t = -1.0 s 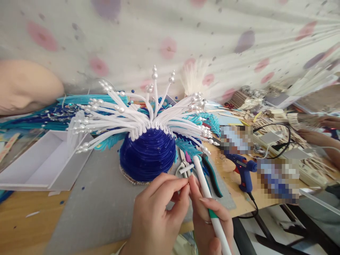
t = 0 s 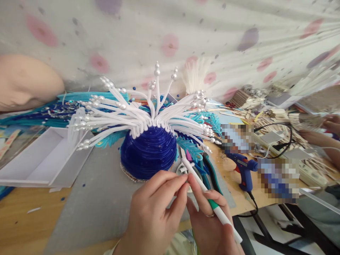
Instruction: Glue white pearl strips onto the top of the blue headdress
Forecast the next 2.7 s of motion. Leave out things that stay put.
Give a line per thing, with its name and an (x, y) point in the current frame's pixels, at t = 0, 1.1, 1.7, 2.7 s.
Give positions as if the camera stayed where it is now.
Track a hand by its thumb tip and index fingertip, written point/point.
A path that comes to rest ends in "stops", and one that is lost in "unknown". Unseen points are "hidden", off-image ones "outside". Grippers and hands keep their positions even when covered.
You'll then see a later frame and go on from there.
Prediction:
left hand: (180, 182)/(191, 181) (179, 182)/(188, 184) (171, 179)/(178, 185) (185, 182)/(188, 189)
right hand: (235, 221)/(209, 198) (232, 215)/(206, 194) (226, 229)/(201, 204) (231, 213)/(209, 196)

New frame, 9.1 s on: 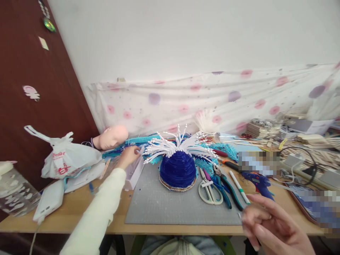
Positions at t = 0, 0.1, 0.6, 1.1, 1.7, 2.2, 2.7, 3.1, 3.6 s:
white pearl-tipped strip: hidden hidden (135, 153) (143, 161) (166, 183) (182, 200) (184, 203) (178, 205) (182, 204)
left hand: (143, 153)/(141, 150) (143, 153)/(141, 149) (137, 147)/(136, 145) unknown
right hand: (253, 217)/(246, 197) (248, 214)/(247, 194) (252, 206)/(249, 196) (241, 207)/(239, 203) (227, 207)/(221, 225) (183, 199)/(180, 201) (201, 198)/(197, 202) (253, 191)/(247, 211) (192, 208)/(186, 190)

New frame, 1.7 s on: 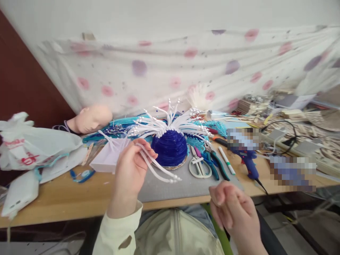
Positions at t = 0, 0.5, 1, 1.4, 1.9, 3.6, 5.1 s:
white pearl-tipped strip: (155, 167) (173, 182) (175, 184) (169, 186) (173, 186) (193, 164) (187, 165)
left hand: (144, 147)/(143, 144) (169, 159)/(169, 156) (166, 163)/(166, 158) (159, 161)/(159, 156) (166, 163)/(165, 158) (178, 165)/(173, 170) (167, 166)/(170, 165)
right hand: (221, 185)/(212, 201) (174, 180)/(172, 182) (193, 178)/(189, 182) (249, 168)/(240, 187) (184, 189)/(178, 171) (207, 151)/(209, 159) (199, 157)/(204, 164)

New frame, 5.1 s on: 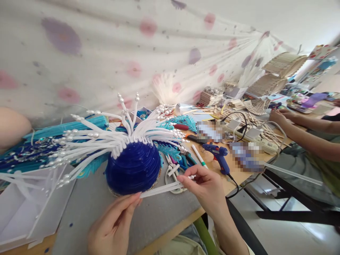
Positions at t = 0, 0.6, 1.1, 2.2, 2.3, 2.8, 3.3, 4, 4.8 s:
white pearl-tipped strip: (162, 189) (169, 199) (175, 198) (172, 194) (172, 193) (165, 193) (162, 191) (162, 189) (163, 207)
left hand: (135, 200)/(139, 196) (154, 202)/(167, 201) (148, 200)/(158, 201) (159, 193)/(164, 195) (159, 193)/(164, 196) (159, 192)/(165, 193) (143, 188)/(145, 190) (137, 191)/(136, 195) (148, 200)/(150, 195)
right hand: (176, 174)/(183, 180) (168, 199)/(168, 216) (192, 195)/(200, 214) (168, 193)/(164, 200) (168, 192)/(164, 198) (170, 194)/(167, 207) (174, 197)/(167, 199) (183, 188)/(182, 183) (166, 210)/(161, 193)

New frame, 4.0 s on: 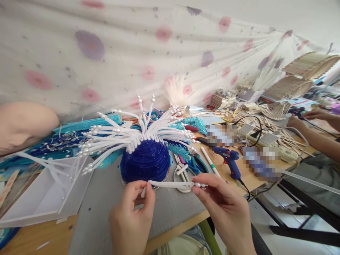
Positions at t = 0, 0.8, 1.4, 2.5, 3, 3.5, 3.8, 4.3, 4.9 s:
white pearl-tipped strip: (173, 185) (173, 202) (162, 197) hidden (128, 191) (124, 211) (125, 210) (123, 206) (124, 202)
blue hot glue gun: (228, 157) (228, 157) (228, 157) (228, 157) (255, 164) (200, 205) (196, 201) (198, 208) (198, 209)
left hand: (149, 185)/(147, 188) (158, 195)/(160, 190) (142, 189)/(144, 182) unknown
right hand: (192, 186)/(192, 180) (175, 205)/(171, 189) (171, 206)/(169, 208) (223, 181)/(229, 188) (233, 159)/(235, 163) (225, 217)/(194, 230) (208, 207)/(194, 224) (212, 220)/(186, 211) (209, 214)/(185, 202)

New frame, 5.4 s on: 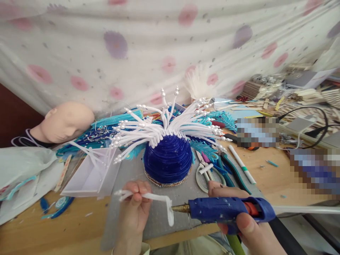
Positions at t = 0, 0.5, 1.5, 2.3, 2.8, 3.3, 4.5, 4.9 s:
white pearl-tipped strip: (149, 196) (148, 197) (149, 197) (150, 199) (152, 198) (149, 195) (189, 196) outside
blue hot glue gun: (227, 211) (226, 207) (226, 210) (224, 206) (223, 200) (266, 197) (279, 167) (279, 167)
left hand: (138, 194)/(136, 192) (137, 194)/(136, 193) (138, 196)/(136, 193) (139, 197)/(138, 195) (141, 195)/(139, 193) (137, 194)/(135, 191) (186, 200)/(195, 197) (206, 253)/outside
right hand: (241, 218)/(210, 197) (240, 214)/(209, 217) (238, 218)/(211, 196) (235, 211)/(208, 209) (230, 195)/(210, 211) (312, 187)/(258, 201) unknown

